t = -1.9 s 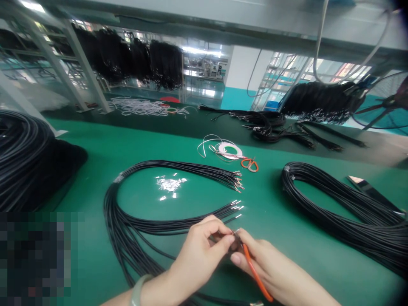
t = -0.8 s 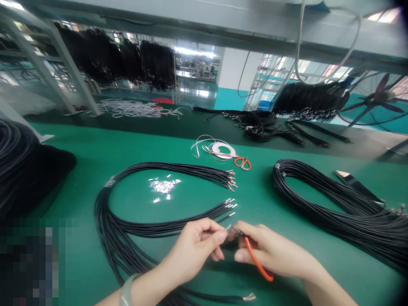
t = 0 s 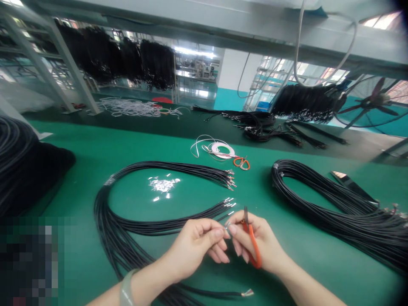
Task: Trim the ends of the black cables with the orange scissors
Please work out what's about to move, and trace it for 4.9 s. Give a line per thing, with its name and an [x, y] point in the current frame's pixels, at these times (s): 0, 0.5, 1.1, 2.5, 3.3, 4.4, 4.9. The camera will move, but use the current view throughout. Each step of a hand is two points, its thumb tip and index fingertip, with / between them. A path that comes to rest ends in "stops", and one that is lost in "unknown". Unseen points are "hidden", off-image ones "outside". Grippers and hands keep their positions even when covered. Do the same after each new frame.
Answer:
orange-handled scissors: [251, 235] [252, 235] [170, 195] [229, 241] [243, 228] [243, 245] [239, 241]
black cable with stripped end: [145, 254] [145, 257] [139, 255] [145, 255] [144, 253] [151, 246] [153, 245]
left hand: [229, 230]/[228, 239] [231, 239]/[231, 252] [226, 242]/[227, 238] [213, 222]/[222, 222] [220, 224]/[221, 224] [218, 217]/[217, 219] [218, 219]/[219, 221]
right hand: [227, 227]/[229, 231] [232, 225]/[230, 225] [163, 192]/[164, 192] [219, 229]/[218, 228] [223, 216]/[226, 228] [227, 234]/[215, 247] [226, 225]/[217, 246]

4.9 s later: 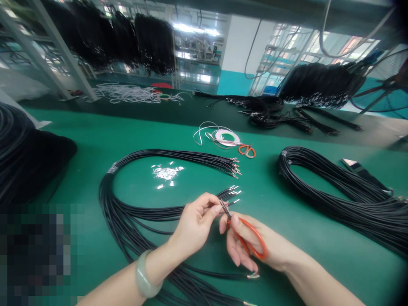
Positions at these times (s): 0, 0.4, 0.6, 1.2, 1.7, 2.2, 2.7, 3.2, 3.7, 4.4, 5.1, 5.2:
orange-handled scissors: [244, 228] [257, 213] [251, 211] [257, 236] [252, 216] [267, 207] [256, 212] [241, 230] [239, 230] [245, 227] [256, 213] [255, 211]
black cable with stripped end: [156, 231] [187, 229] [177, 231] [202, 241] hidden hidden hidden hidden hidden hidden hidden hidden
black cable with stripped end: hidden hidden hidden [218, 209] [181, 221] [166, 231] [153, 237] stops
left hand: [222, 206]/[223, 208] [194, 187]/[196, 189] [165, 177]/[170, 178] [203, 204]/[205, 206] [224, 240]/[228, 236] [236, 240]/[237, 237] [223, 201]/[226, 201] [228, 212]/[229, 213] [229, 214]/[229, 217] [230, 212]/[227, 217] [228, 211]/[229, 218] [228, 212]/[230, 223]
right hand: [230, 213]/[221, 232] [240, 200]/[234, 210] [234, 200]/[233, 201] [241, 242]/[248, 246] [238, 214]/[245, 219] [249, 207]/[244, 202] [243, 215]/[239, 195] [229, 223]/[231, 224] [229, 221]/[232, 225] [230, 231]/[232, 222] [234, 211]/[240, 199] [233, 212]/[239, 200]

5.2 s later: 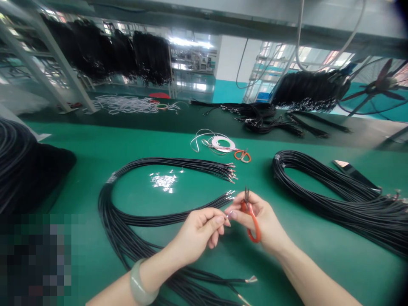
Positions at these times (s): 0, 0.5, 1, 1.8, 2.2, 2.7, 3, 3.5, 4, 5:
orange-handled scissors: [251, 215] [259, 217] [179, 183] [242, 213] [240, 213] [244, 213] [258, 226] [249, 231] [254, 234] [247, 231]
black cable with stripped end: [153, 247] [140, 254] [131, 264] [142, 250] [148, 248] [150, 245] [151, 242] [157, 239] [161, 236] [164, 233]
left hand: [226, 217]/[228, 227] [227, 223]/[226, 228] [227, 230]/[219, 225] [226, 219]/[220, 218] [221, 216]/[218, 214] [219, 217]/[219, 220] [216, 214]/[217, 216] [220, 220]/[222, 224] [220, 220]/[223, 224] [216, 222]/[222, 225]
right hand: [230, 217]/[236, 205] [240, 208]/[240, 207] [167, 188]/[172, 180] [221, 212]/[227, 201] [221, 213]/[227, 201] [223, 209]/[229, 199] [242, 225]/[235, 226] [239, 241]/[236, 248] [242, 246]/[240, 252] [235, 232]/[235, 246]

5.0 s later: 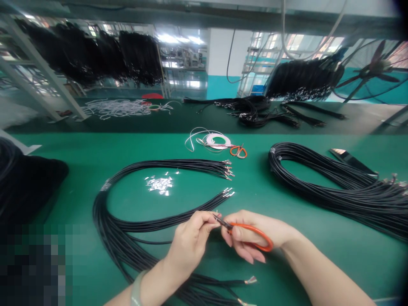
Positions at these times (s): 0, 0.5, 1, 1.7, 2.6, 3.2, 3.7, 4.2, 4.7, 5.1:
orange-handled scissors: [243, 230] [249, 206] [238, 203] [249, 209] [246, 191] [256, 187] [251, 202] [245, 219] [238, 239] [234, 237]
black cable with stripped end: [154, 242] [186, 242] [173, 245] [195, 254] [195, 254] [195, 254] [195, 254] hidden hidden hidden
black cable with stripped end: hidden hidden hidden hidden [209, 206] [217, 197] [186, 242] [217, 251] [145, 255] [144, 260]
left hand: [212, 223]/[217, 226] [201, 206]/[201, 209] [152, 185]/[155, 179] [201, 212]/[202, 214] [200, 212]/[205, 209] [210, 207]/[214, 206] [199, 196]/[203, 193] [229, 247]/[225, 251] [221, 219]/[221, 224] [220, 221]/[219, 227]
right hand: [230, 233]/[232, 246] [234, 201]/[232, 205] [221, 199]/[227, 199] [232, 219]/[233, 213] [230, 188]/[237, 183] [237, 183]/[244, 178] unknown

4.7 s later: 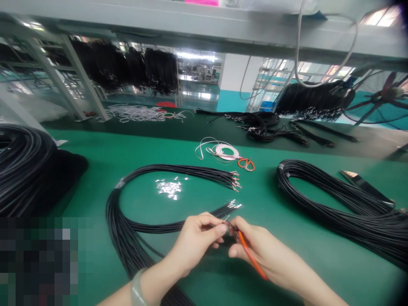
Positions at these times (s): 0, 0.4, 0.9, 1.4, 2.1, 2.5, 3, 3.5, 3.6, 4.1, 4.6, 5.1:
orange-handled scissors: [246, 249] [242, 247] [240, 246] [240, 245] [251, 227] [250, 228] [252, 233] [197, 193] [184, 189] [239, 206] [246, 223] [246, 223]
black cable with stripped end: [156, 252] [155, 257] [157, 259] [190, 278] [195, 266] [186, 279] [185, 274] [190, 270] [190, 270] [195, 264] [156, 253] [156, 254]
left hand: [230, 227]/[230, 232] [229, 228]/[228, 235] [227, 227]/[226, 236] [225, 225]/[227, 237] [229, 226]/[222, 229] [231, 239]/[231, 253] [220, 221]/[218, 223] [220, 222]/[217, 224] [222, 225]/[218, 224] [217, 217]/[216, 223] [224, 225]/[224, 228] [222, 225]/[222, 227]
right hand: [227, 247]/[236, 244] [224, 244]/[235, 244] [222, 243]/[232, 244] [222, 248]/[232, 246] [228, 224]/[237, 212] [229, 232]/[235, 221] [244, 232]/[237, 239] [188, 194]/[189, 187] [178, 192]/[178, 185] [217, 199]/[220, 196] [225, 221]/[232, 209] [225, 222]/[231, 210]

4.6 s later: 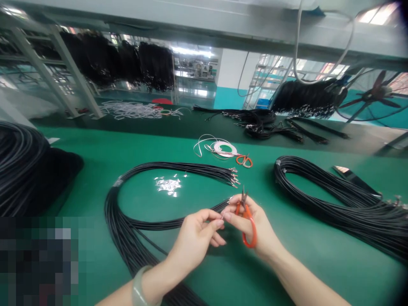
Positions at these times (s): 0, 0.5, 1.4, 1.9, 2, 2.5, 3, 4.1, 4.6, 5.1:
orange-handled scissors: [246, 217] [246, 217] [246, 216] [250, 218] [253, 219] [248, 234] [243, 231] [263, 199] [255, 208] [250, 204]
black cable with stripped end: [158, 249] [157, 250] [157, 245] [156, 242] [156, 241] [156, 239] [157, 240] [189, 247] [189, 247] hidden
left hand: [224, 220]/[224, 223] [223, 220]/[222, 221] [219, 218]/[224, 222] [218, 218]/[224, 218] [217, 214]/[222, 214] [220, 212]/[221, 213] [219, 215]/[223, 218] [187, 197]/[193, 191] [220, 227]/[216, 230] [249, 305]/outside
right hand: [226, 216]/[232, 204] [225, 217]/[231, 205] [228, 215]/[232, 204] [229, 211]/[234, 203] [233, 210]/[234, 208] [231, 235]/[232, 243] [230, 226]/[228, 238] [251, 187]/[250, 190] [241, 206]/[241, 210] [238, 201]/[242, 198]

